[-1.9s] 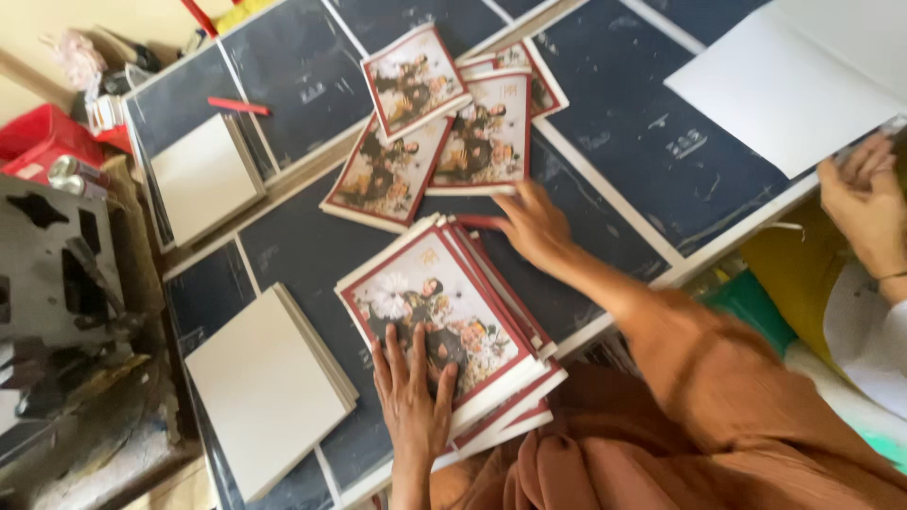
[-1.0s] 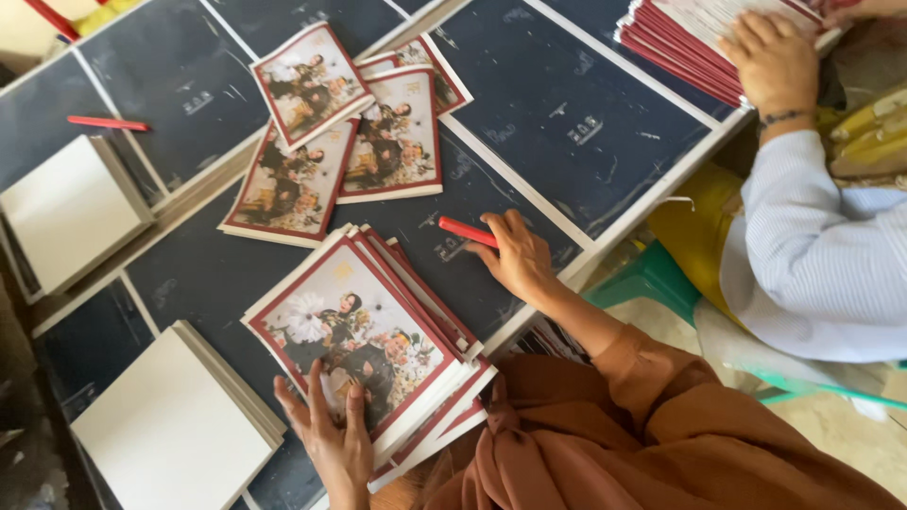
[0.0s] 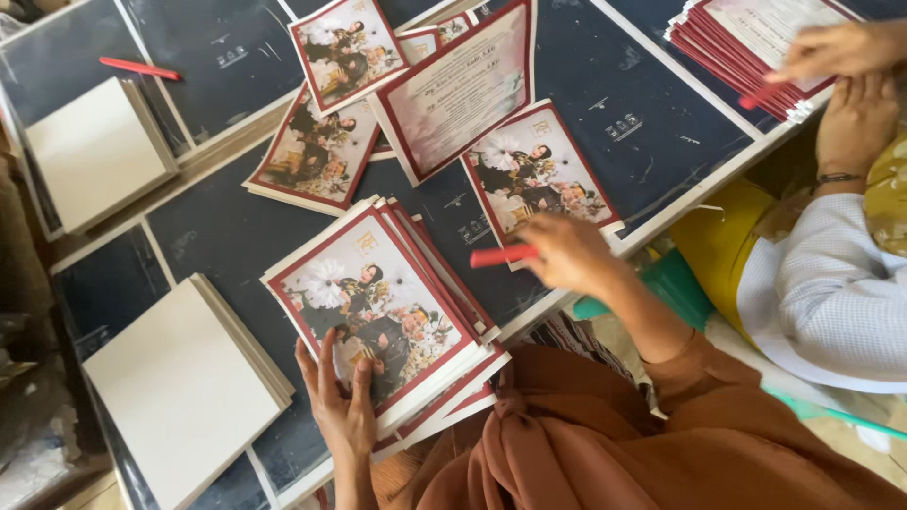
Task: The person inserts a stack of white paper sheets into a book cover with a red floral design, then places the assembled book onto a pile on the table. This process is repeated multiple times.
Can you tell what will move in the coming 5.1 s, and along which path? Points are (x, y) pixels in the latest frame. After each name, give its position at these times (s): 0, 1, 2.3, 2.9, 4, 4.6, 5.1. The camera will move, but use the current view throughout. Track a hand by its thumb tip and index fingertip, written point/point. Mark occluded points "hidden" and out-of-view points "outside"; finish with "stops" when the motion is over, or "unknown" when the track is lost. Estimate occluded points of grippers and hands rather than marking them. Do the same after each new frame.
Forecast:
red folding tool: (505, 255) (511, 319) (633, 197) (590, 156) (455, 283) (430, 299) (555, 188)
red floral book cover: (539, 177) (467, 268) (382, 277) (332, 296) (332, 296) (332, 296) (423, 253)
red-bordered cover with printed text: (456, 92) (447, 116) stops
white paper sheets: (184, 390) (184, 390) (184, 390) (187, 391) (316, 272) (340, 280) (355, 292)
left hand: (362, 359)/(332, 332) (480, 371)/(460, 361) (331, 414)/(336, 420) (200, 441)/(128, 485) (329, 386)/(305, 362) (345, 378)/(322, 350) (403, 340)/(377, 281)
right hand: (538, 256)/(524, 243) (476, 354)/(474, 354) (585, 222)/(585, 220) (588, 169)/(604, 178) (439, 302)/(435, 272) (438, 304)/(436, 279) (543, 205)/(565, 202)

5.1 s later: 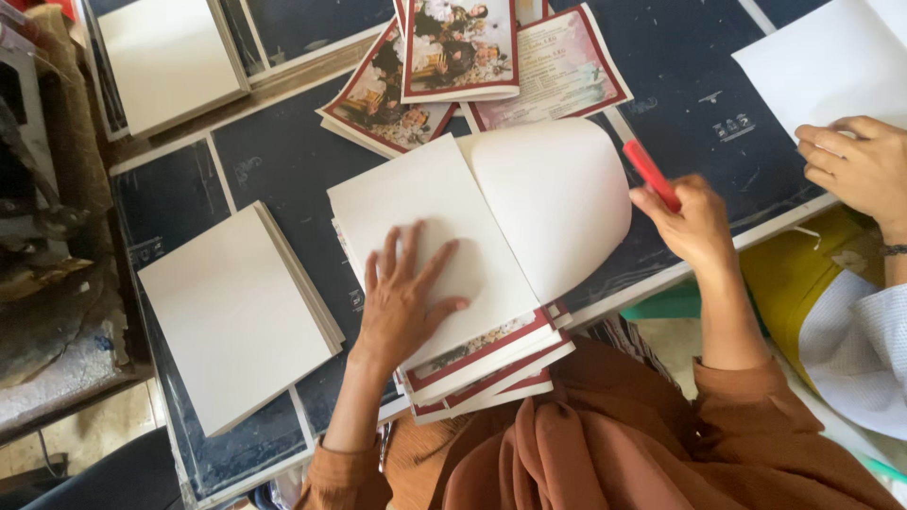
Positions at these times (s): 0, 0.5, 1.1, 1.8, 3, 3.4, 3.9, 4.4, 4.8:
red folding tool: (652, 176) (519, 289) (480, 262) (346, 138) (431, 390) (661, 181) (734, 216) (632, 265) (542, 271)
red floral book cover: (517, 220) (473, 238) (444, 274) (446, 275) hidden hidden hidden hidden hidden
red floral book cover: (380, 99) (380, 99) (380, 99) (376, 80) (455, 255) (490, 229) (517, 214) stops
white paper sheets: (432, 248) (392, 306) hidden hidden hidden hidden hidden hidden hidden
white paper sheets: (237, 319) (237, 319) (237, 319) (237, 319) (237, 319) (237, 319) (233, 313) (165, 279) (412, 243)
left hand: (470, 306)/(453, 241) (368, 297)/(357, 246) (456, 325)/(414, 277) (451, 325)/(411, 278) (407, 371)/(400, 353) (396, 362)/(397, 380) (218, 380)/(146, 402) (225, 415)/(193, 431) (384, 373)/(368, 346)
right hand: (635, 192)/(658, 193) (525, 314)/(485, 278) (507, 244)/(480, 246) (394, 137)/(391, 140) (463, 363)/(452, 355) (627, 225)/(628, 209) (702, 233)/(721, 220) (598, 278)/(603, 265) (513, 301)/(520, 271)

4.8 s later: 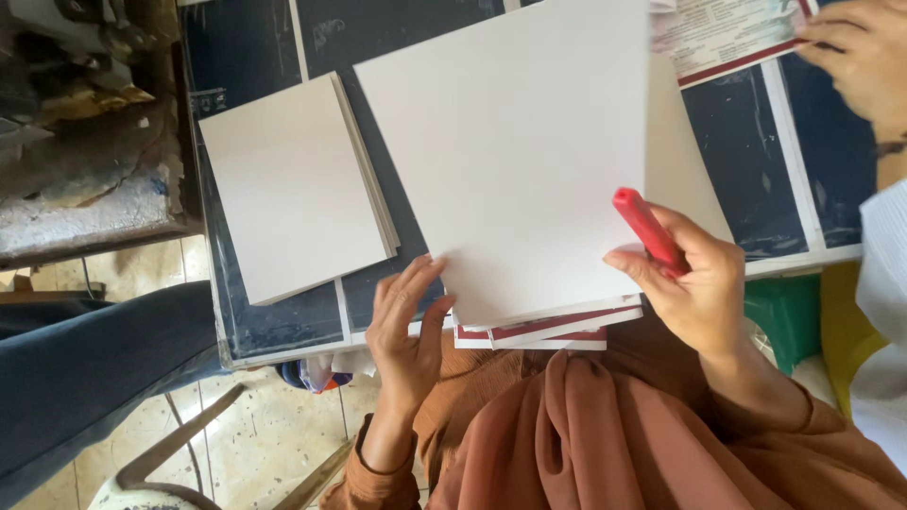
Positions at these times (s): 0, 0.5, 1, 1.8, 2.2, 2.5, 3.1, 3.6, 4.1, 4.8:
red folding tool: (649, 231) (607, 213) (651, 263) (613, 350) (588, 314) (577, 139) outside (538, 263) (871, 238) (846, 259)
red floral book cover: (680, 163) (680, 163) (680, 163) (581, 203) (530, 203) (533, 201) (533, 201) (533, 201) hidden hidden
red floral book cover: hidden hidden hidden outside outside outside outside (571, 140) (603, 193) (679, 167)
white paper sheets: (510, 163) (502, 172) (510, 201) (510, 201) hidden hidden hidden hidden hidden hidden
white paper sheets: (295, 188) (295, 188) (295, 188) (295, 188) (295, 188) (295, 188) (295, 188) (295, 188) (295, 188) (238, 182)
left hand: (445, 295)/(438, 263) (456, 287)/(442, 250) (468, 279)/(469, 240) (464, 216)/(446, 139) (537, 279)/(516, 212) (535, 273)/(516, 208) (534, 272)/(514, 208) (473, 257)/(472, 254) (438, 301)/(425, 309) (249, 282)/(231, 277)
right hand: (602, 255)/(622, 225) (589, 245)/(618, 203) (611, 288)/(641, 251) (590, 358)/(592, 279) (612, 318)/(602, 285) (609, 145)/(593, 129) outside (542, 245)/(563, 244) (825, 254)/(841, 262) (773, 257)/(780, 234)

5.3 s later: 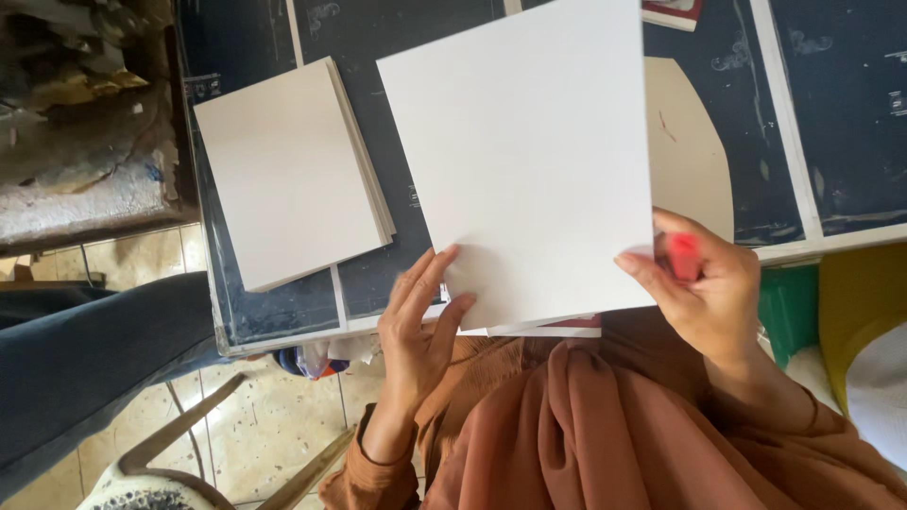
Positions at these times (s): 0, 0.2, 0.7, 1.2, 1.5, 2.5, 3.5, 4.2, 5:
red folding tool: (683, 255) (643, 239) (601, 218) (830, 141) (638, 209) outside (778, 155) (738, 53) (699, 79)
red floral book cover: (687, 149) (687, 149) (687, 149) (628, 166) (615, 143) (549, 186) stops
red floral book cover: outside outside outside outside outside outside (777, 82) (797, 93) (806, 43)
red floral book cover: outside outside outside outside outside outside (875, 46) outside (885, 79)
white paper sheets: (522, 167) (506, 171) (512, 180) (516, 186) (472, 191) hidden hidden hidden hidden
left hand: (465, 296)/(452, 256) (467, 296)/(451, 254) (469, 290)/(457, 245) (574, 265)/(574, 191) (455, 185)/(451, 120) (517, 245)/(485, 185) (523, 249)/(497, 187) (521, 251)/(500, 197) (517, 268)/(508, 227)
right hand: (623, 261)/(640, 224) (604, 257)/(632, 210) (592, 235)/(620, 198) (789, 157)/(766, 159) (636, 247)/(582, 189) outside (847, 159)/(832, 133) (777, 83)/(787, 76) (750, 104)/(745, 122)

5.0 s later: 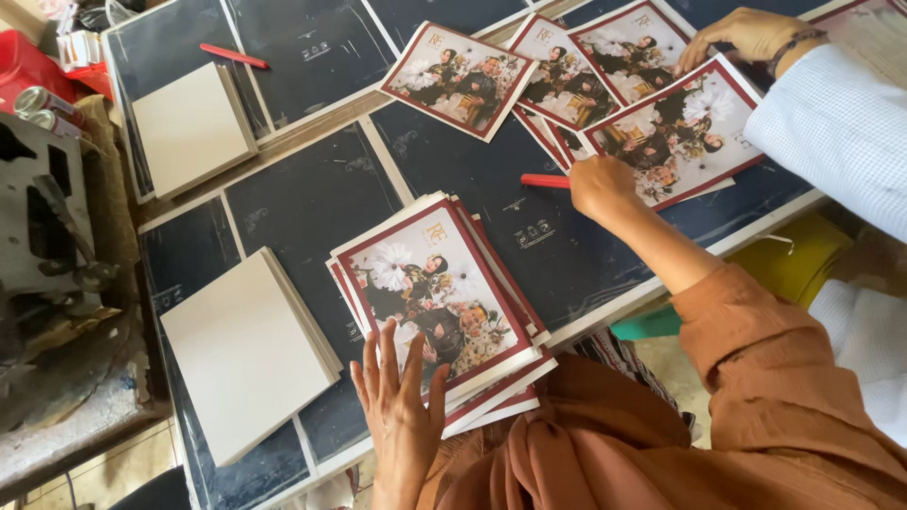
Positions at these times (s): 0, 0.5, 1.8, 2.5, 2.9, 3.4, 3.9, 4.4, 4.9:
red folding tool: (546, 180) (543, 181) (514, 345) (715, 207) (704, 220) (528, 289) (500, 277) (605, 190) (476, 289)
red floral book cover: (581, 149) (524, 254) (485, 293) (476, 261) (476, 261) (476, 261) (476, 261) (509, 244) (420, 256)
white paper sheets: (248, 354) (248, 354) (248, 354) (242, 342) (225, 349) (394, 255) (411, 268) (423, 277) (402, 343)
left hand: (442, 368)/(423, 337) (471, 349)/(469, 326) (441, 373)/(448, 364) (294, 386)/(229, 390) (208, 409)/(172, 413) (374, 361)/(349, 347) (402, 361)/(379, 332) (467, 331)/(449, 281) (364, 316)/(361, 272)
right hand: (588, 185)/(592, 198) (527, 238)/(528, 252) (497, 351)/(482, 339) (683, 225)/(682, 225) (660, 229)/(659, 223) (489, 310)/(520, 307) (487, 296)/(493, 262) (594, 206)/(614, 211) (475, 319)/(448, 294)

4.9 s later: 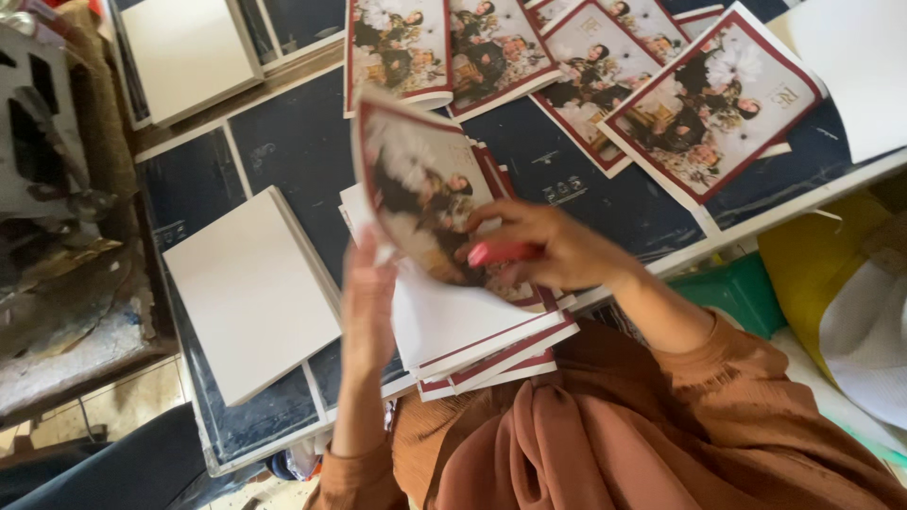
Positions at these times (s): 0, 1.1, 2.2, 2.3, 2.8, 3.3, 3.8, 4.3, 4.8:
red folding tool: (503, 252) (429, 81) (483, 241) (487, 243) (701, 177) (753, 184) (494, 332) (588, 226) (529, 231)
red floral book cover: (446, 213) (391, 266) (391, 266) (391, 266) (391, 266) (391, 266) (391, 266) hidden hidden
red floral book cover: (496, 54) (490, 49) (420, 224) (422, 220) (494, 218) (504, 235) (498, 224) (514, 170) (514, 170)
white paper sheets: (251, 297) (251, 297) (251, 297) (251, 297) (251, 297) (256, 292) (188, 263) (445, 229) (433, 241)
left hand: (380, 274)/(376, 225) (453, 306)/(412, 263) (462, 322)/(445, 313) (456, 324)/(441, 316) (398, 356)/(398, 364) (258, 336)/(187, 355) (214, 381)/(156, 377) (430, 349)/(412, 318) (439, 343)/(414, 310)
right hand: (501, 285)/(471, 256) (446, 102)/(432, 73) (459, 308)/(464, 314) (465, 307)/(463, 314) (650, 210)/(653, 202) (692, 212)/(706, 183) (498, 350)/(489, 294) (546, 253)/(568, 242) (514, 242)/(522, 213)

